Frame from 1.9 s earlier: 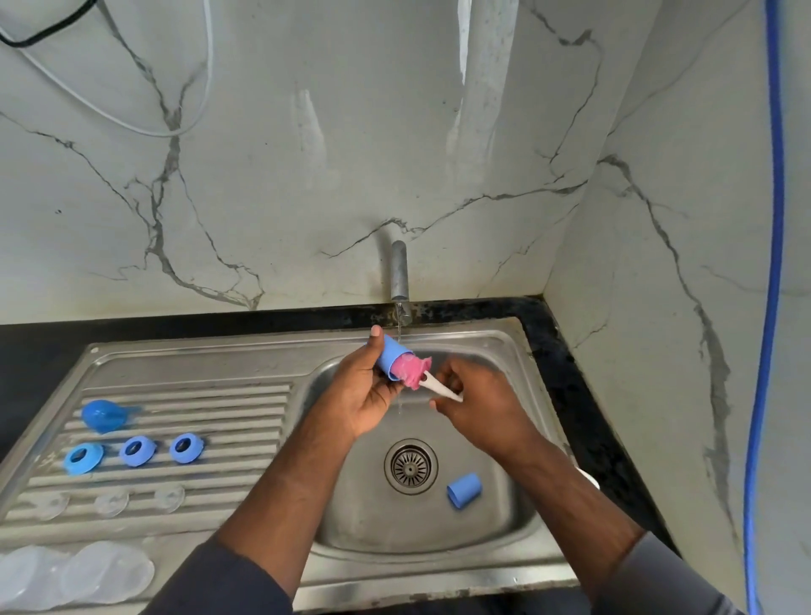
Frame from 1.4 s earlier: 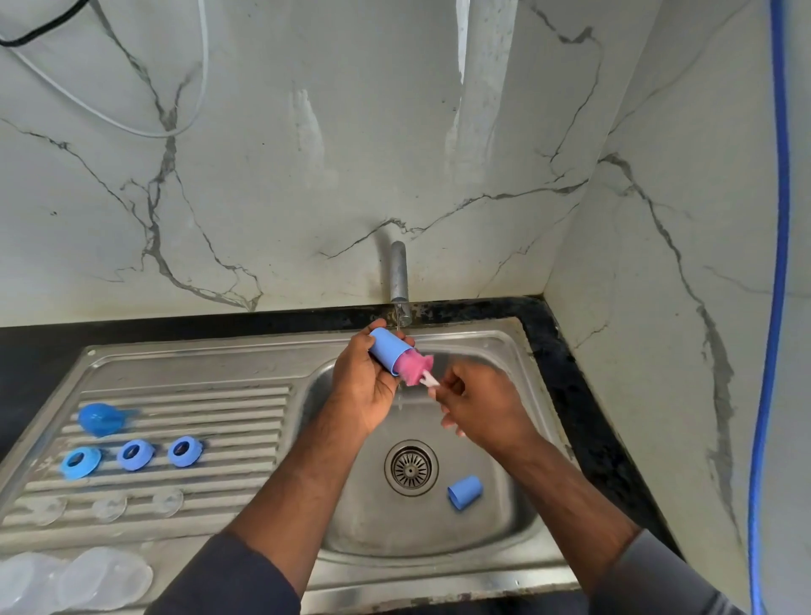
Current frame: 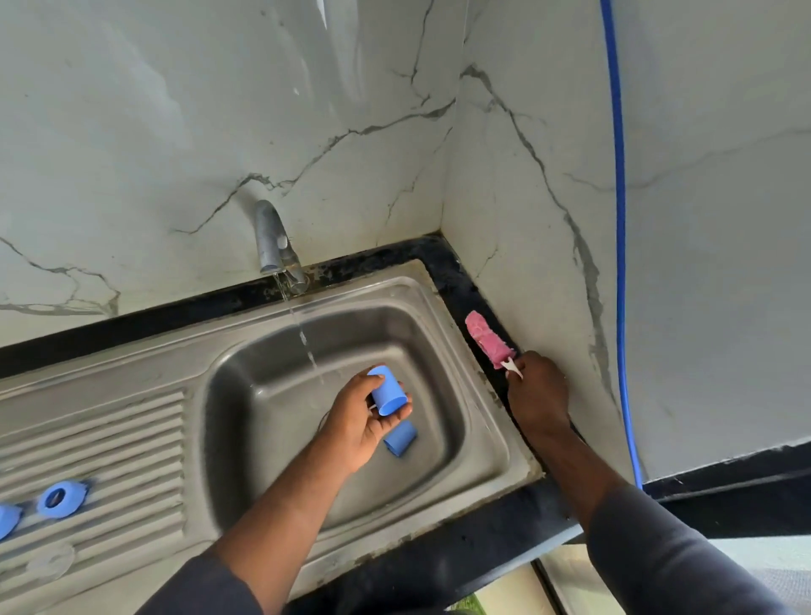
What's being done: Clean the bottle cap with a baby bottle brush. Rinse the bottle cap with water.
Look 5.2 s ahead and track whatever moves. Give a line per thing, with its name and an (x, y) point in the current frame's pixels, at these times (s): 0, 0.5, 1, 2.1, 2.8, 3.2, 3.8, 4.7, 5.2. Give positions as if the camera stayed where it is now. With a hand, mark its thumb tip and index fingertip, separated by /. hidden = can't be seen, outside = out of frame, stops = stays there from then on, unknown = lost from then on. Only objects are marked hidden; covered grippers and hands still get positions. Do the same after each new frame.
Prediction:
light blue bottle cap: (387, 391) (356, 367) (279, 319) (278, 319) (278, 305) (279, 311) (264, 311) (270, 310) (272, 327)
pink sponge bottle brush with white handle: (509, 364) (490, 357) stops
left hand: (381, 382)/(389, 376) (358, 366)/(359, 362) (281, 319)/(291, 318) (296, 328)/(291, 322) (293, 322)/(289, 302) (289, 323)/(286, 304) (287, 322)/(283, 306) (278, 346)/(282, 343) (265, 353)/(271, 345)
right hand: (518, 377)/(514, 376) (431, 358)/(430, 342) (303, 328)/(300, 318) (285, 318)/(289, 312) (305, 306)/(295, 300) (305, 316)/(295, 304) (291, 311)/(289, 300) (288, 330)/(287, 305) (291, 342)/(290, 322)

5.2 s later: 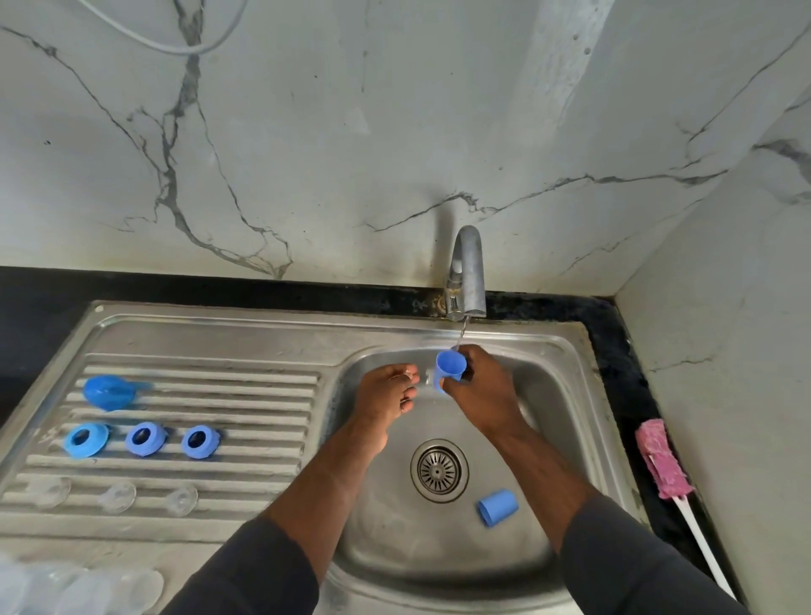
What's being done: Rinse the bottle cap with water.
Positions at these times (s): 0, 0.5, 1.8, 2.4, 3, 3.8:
light blue bottle cap: (449, 369) (453, 358) (441, 400) (302, 407) (159, 383) (160, 387)
left hand: (411, 377)/(419, 370) (412, 381)/(421, 375) (449, 416)/(444, 385) (285, 414)/(284, 377) (55, 412)/(72, 394) (231, 405)/(231, 406)
right hand: (444, 379)/(448, 357) (446, 368)/(451, 347) (465, 412)/(451, 394) (295, 423)/(295, 397) (156, 393)/(153, 375) (272, 400)/(265, 395)

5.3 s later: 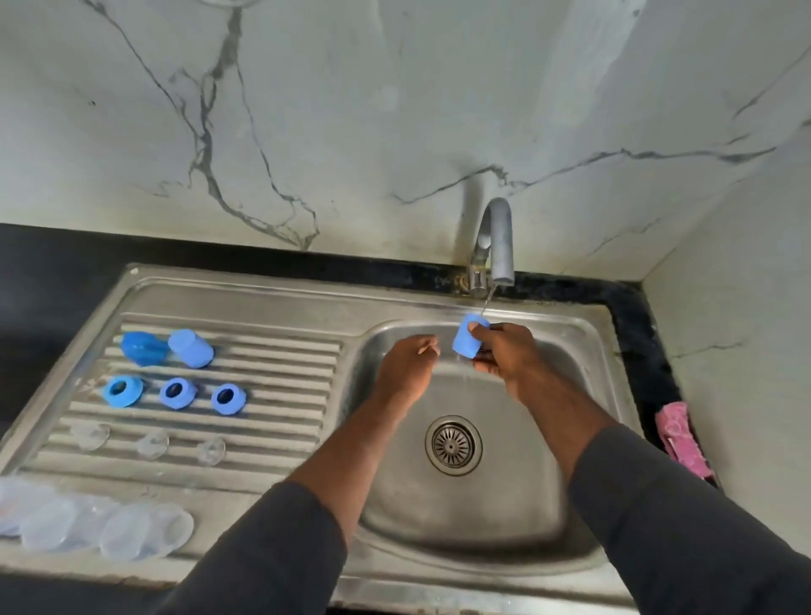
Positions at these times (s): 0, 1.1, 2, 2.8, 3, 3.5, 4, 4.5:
light blue bottle cap: (470, 335) (472, 323) (471, 332) (472, 319) (484, 307) (471, 329) (472, 322) (478, 315)
left hand: (441, 347)/(446, 349) (487, 341)/(472, 325) (469, 350)/(467, 336) (432, 357)/(433, 345) (433, 355)/(438, 346) (462, 321)/(469, 331) (457, 339)/(462, 328) (460, 324)/(464, 315)
right hand: (472, 330)/(473, 335) (476, 316)/(475, 320) (460, 353)/(466, 322) (460, 337)/(471, 315) (468, 329)/(481, 304) (474, 351)/(470, 319) (465, 329)/(473, 308) (470, 328)/(478, 304)

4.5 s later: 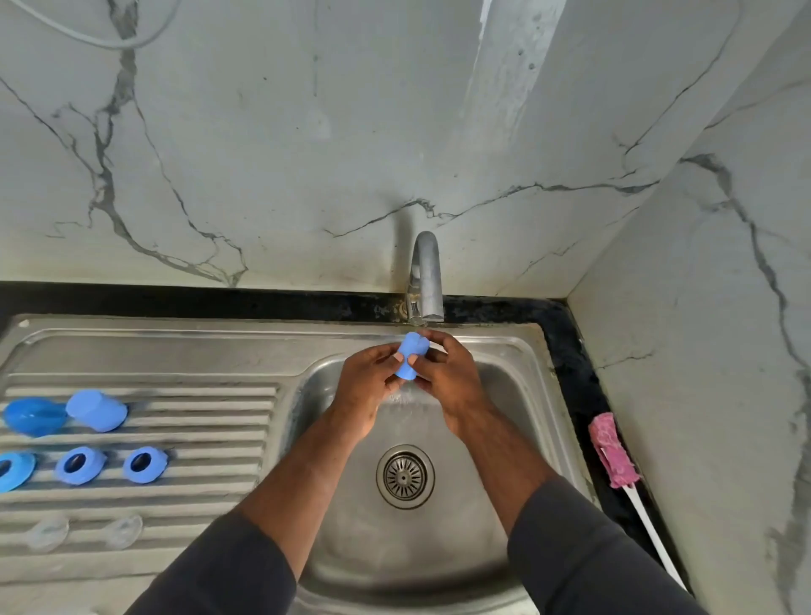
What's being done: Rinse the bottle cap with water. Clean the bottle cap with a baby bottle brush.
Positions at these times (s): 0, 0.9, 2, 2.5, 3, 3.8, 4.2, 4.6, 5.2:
light blue bottle cap: (412, 355) (416, 398) (535, 515) (448, 446) (393, 455) (382, 458) (369, 465) (368, 455) (388, 445)
pink sponge bottle brush with white handle: (630, 488) (630, 488) (639, 500) (542, 464) (446, 481) (436, 501) (416, 486) (424, 469) (446, 475)
left hand: (399, 358)/(404, 348) (415, 408)/(413, 376) (535, 514)/(551, 493) (444, 450)/(465, 459) (397, 454)/(412, 457) (369, 439)/(382, 443) (360, 442)/(371, 443) (365, 446)/(372, 445) (380, 437)/(401, 428)
right hand: (410, 363)/(416, 337) (420, 418)/(422, 380) (652, 525)/(645, 519) (550, 483)/(560, 494) (460, 504)/(479, 509) (457, 515)/(474, 536) (436, 499)/(454, 516) (442, 487)/(463, 504) (462, 496)/(478, 512)

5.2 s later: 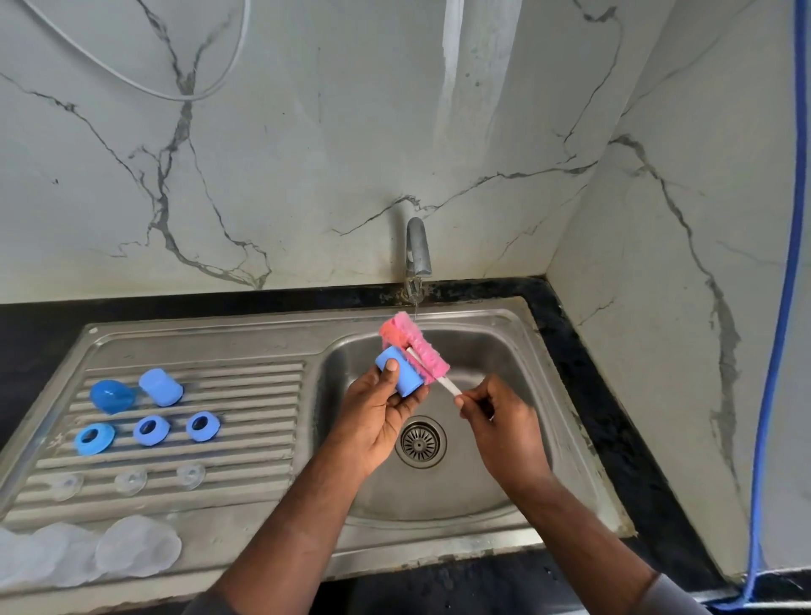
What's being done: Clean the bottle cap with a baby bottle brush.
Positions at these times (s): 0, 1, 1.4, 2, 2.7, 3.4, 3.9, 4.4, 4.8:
light blue bottle cap: (399, 370) (416, 360) (416, 361) (411, 357) (410, 354) (404, 355) (369, 361) (380, 362) (366, 341)
pink sponge bottle brush with white handle: (445, 382) (472, 372) (473, 375) (471, 370) (466, 369) (461, 369) (457, 380) (442, 365) (425, 364)
left hand: (393, 363)/(408, 357) (416, 355)/(421, 343) (406, 357)/(419, 347) (404, 353)/(408, 344) (402, 354)/(409, 344) (411, 354)/(414, 339) (383, 368)/(367, 346) (384, 376)/(375, 337) (364, 334)/(344, 304)
right hand: (460, 400)/(473, 409) (480, 387)/(493, 396) (483, 394)/(495, 401) (480, 388)/(494, 395) (474, 390)/(485, 399) (468, 392)/(481, 399) (471, 388)/(475, 387) (456, 363)/(456, 366) (442, 372)/(442, 373)

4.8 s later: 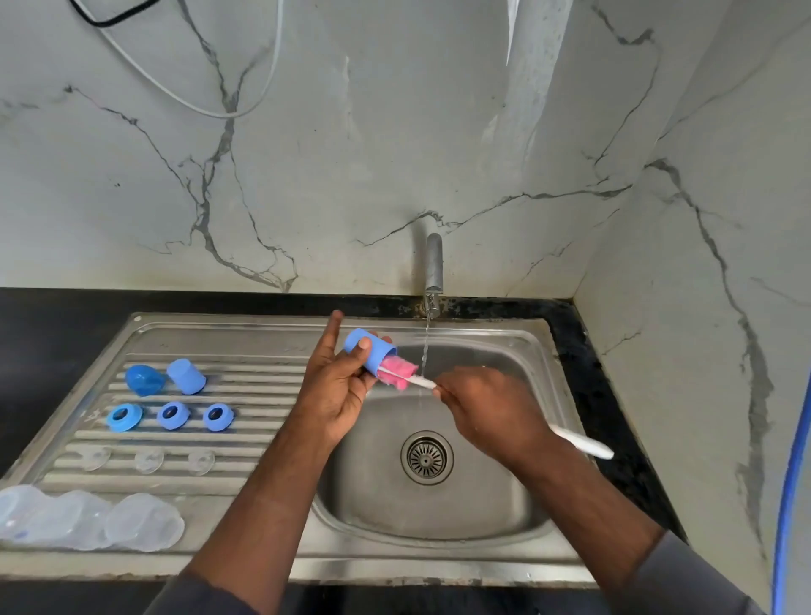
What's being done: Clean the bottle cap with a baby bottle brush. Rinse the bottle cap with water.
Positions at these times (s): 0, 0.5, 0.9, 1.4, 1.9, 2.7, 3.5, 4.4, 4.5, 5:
light blue bottle cap: (369, 351) (377, 354) (389, 349) (405, 351) (381, 350) (474, 454) (426, 332) (427, 337) (428, 340) (423, 330)
pink sponge bottle brush with white handle: (418, 380) (427, 377) (429, 385) (443, 382) (460, 407) (628, 455) (614, 433) stops
left hand: (366, 345)/(352, 314) (391, 322)/(391, 339) (382, 317)/(392, 319) (404, 349)/(413, 342) (394, 329)/(393, 333) (478, 441)/(478, 441) (418, 332)/(421, 324) (428, 328)/(430, 321) (432, 336)/(430, 326) (418, 330)/(427, 320)
right hand: (438, 390)/(439, 391) (431, 389)/(429, 371) (423, 401)/(438, 394) (450, 383)/(459, 413) (461, 390)/(454, 420) (626, 471)/(631, 471) (426, 331)/(425, 325) (432, 337)/(423, 323) (436, 333)/(425, 330) (429, 319)/(418, 320)

